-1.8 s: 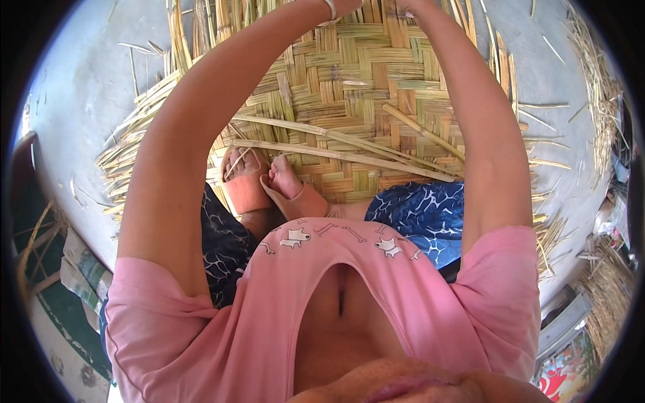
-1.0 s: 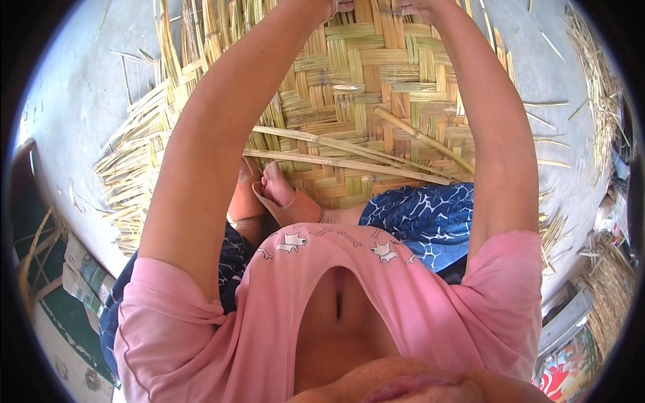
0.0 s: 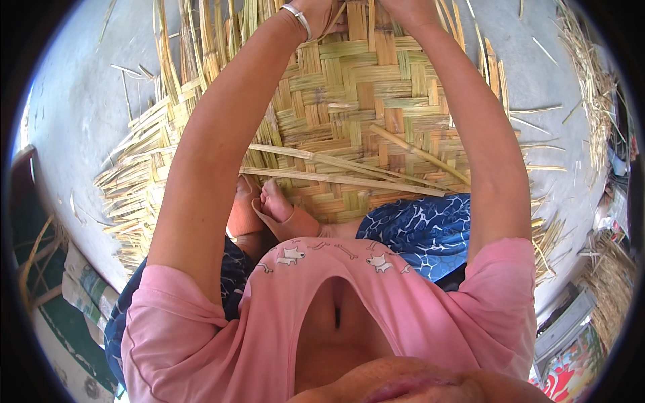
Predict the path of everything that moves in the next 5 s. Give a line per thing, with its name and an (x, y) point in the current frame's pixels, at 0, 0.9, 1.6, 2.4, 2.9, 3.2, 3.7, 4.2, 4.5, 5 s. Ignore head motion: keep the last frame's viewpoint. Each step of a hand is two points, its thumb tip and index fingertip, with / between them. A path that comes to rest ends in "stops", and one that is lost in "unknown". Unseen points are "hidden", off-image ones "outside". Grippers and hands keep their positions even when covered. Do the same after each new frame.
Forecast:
short flat reed strip: (331, 24) (336, 10) (328, 20) (338, 27) (388, 33) (389, 31) (398, 43) (435, 73) stops
left hand: outside/(375, 0) outside (338, 3)/outside (346, 18)/(346, 16) (330, 24)/(323, 11) (329, 59)/(321, 36) (332, 66)/(324, 40) (330, 59)/(299, 20) (337, 57)/(306, 21) (332, 61)/(304, 26)
right hand: outside outside outside (391, 6)/(392, 10) (387, 25)/(389, 32) (375, 24)/(377, 32) (386, 35)/(387, 40) (375, 56)/(366, 58) (360, 59)/(355, 57) (353, 58)/(349, 55)

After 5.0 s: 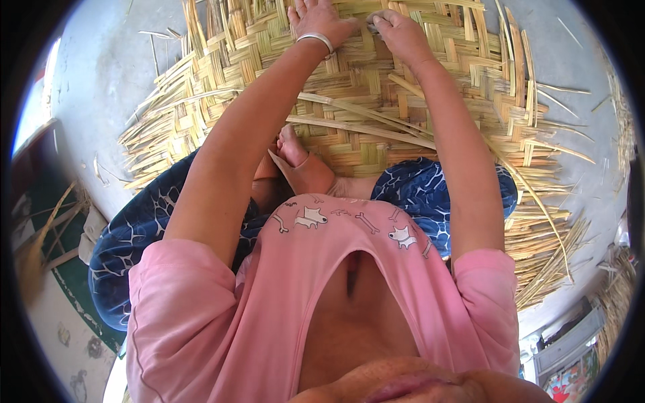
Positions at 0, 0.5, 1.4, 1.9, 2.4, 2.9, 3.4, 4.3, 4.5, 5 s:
left hand: (355, 21)/outside (364, 23)/outside outside outside outside outside outside outside outside outside
right hand: (375, 19)/(373, 18) (367, 19)/(368, 18) (397, 38)/(395, 39) (402, 35)/(400, 32) (402, 46)/(404, 47) (398, 48)/(398, 45) (393, 43)/(394, 41) outside outside outside

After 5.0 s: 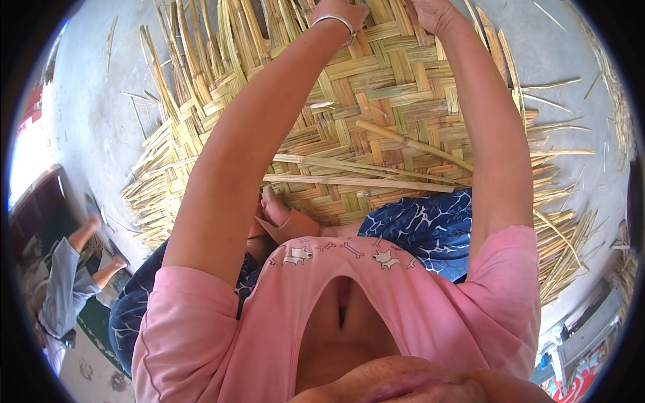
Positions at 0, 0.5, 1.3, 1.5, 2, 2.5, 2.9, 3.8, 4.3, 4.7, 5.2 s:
left hand: (359, 8)/(350, 11) (381, 44)/(373, 23) (386, 56)/(384, 33) (355, 61)/(355, 31) (244, 29)/(244, 16) (336, 40)/(336, 18) (536, 108)/(537, 90) (555, 259)/(557, 258) (553, 263)/(557, 263) (550, 267)/(554, 263) (554, 271)/(556, 267)
right hand: outside outside (447, 49)/(467, 21) (507, 204)/(520, 195) (513, 281)/(519, 279) (522, 261)/(525, 263) (526, 265)/(525, 267) (532, 273)/(533, 275) stops

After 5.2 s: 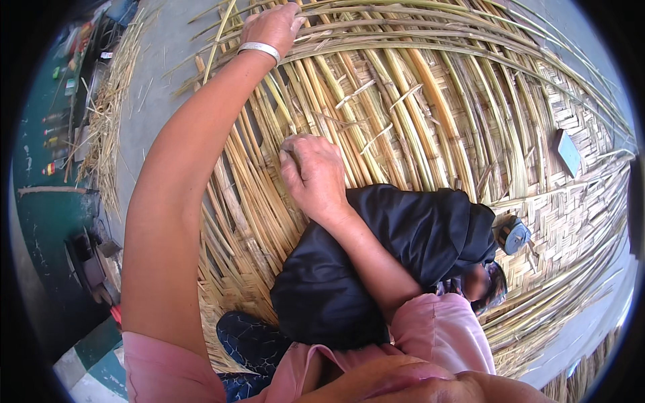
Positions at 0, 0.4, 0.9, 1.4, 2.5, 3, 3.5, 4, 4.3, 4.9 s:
long yellow-green reed strip: hidden hidden hidden (407, 8) (422, 21) (426, 10) (329, 177) (220, 237) (210, 336) hidden
left hand: (303, 19)/(298, 19) (337, 33)/(317, 31) (368, 59)/(351, 50) (337, 18)/(323, 3) (341, 8)/(323, 1) (372, 9)/(356, 7) (458, 297)/(446, 285) (157, 285)/(150, 282) (180, 363)/(175, 352) unknown
right hand: (285, 157)/(287, 149) (284, 157)/(286, 150) (284, 158)/(286, 149) (286, 156)/(286, 150) (283, 156)/(285, 149) (284, 155)/(287, 148) (284, 151)/(287, 145) (301, 136)/(301, 129) (309, 118)/(316, 104) (205, 264)/(196, 259)

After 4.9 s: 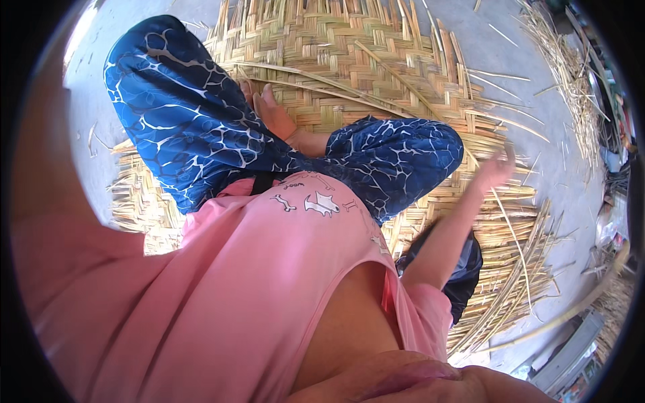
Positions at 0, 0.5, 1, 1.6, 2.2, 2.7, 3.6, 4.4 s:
long yellow-green reed strip: hidden hidden (245, 44) (268, 60) (283, 49) (287, 51) (280, 59) (251, 81)
right hand: (494, 149)/(501, 145) (295, 62)/(297, 59) (291, 28)/(285, 34) (312, 36)/(305, 39) (325, 27)/(321, 27) (308, 36)/(305, 31) (350, 36)/(348, 34) (349, 45)/(349, 43)

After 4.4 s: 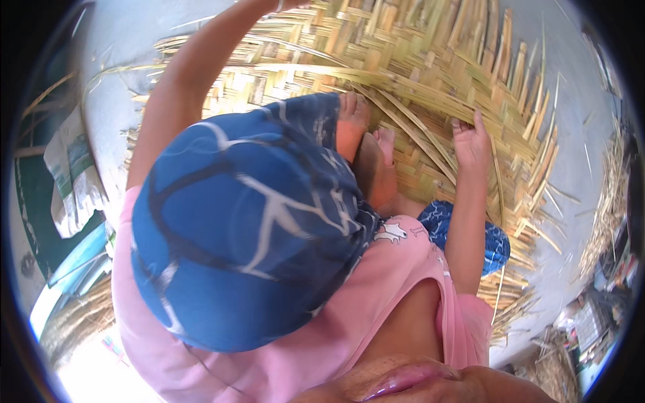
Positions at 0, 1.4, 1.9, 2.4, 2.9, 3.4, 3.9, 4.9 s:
long yellow-green reed strip: (348, 77) (410, 86) (411, 86) (385, 18) hidden hidden hidden (346, 14)
long pale reed strip: hidden (366, 16) (393, 99) stops
left hand: (304, 3)/(293, 0) (338, 31)/(335, 23) (360, 75)/(373, 47) (376, 28)/(375, 27) outside outside outside outside
right hand: (476, 111)/(475, 104) (460, 101)/(460, 96) (461, 96)/(454, 86) (435, 109)/(424, 106) (416, 171)/(415, 169) (453, 19)/(453, 16) (450, 11)/(449, 13) outside

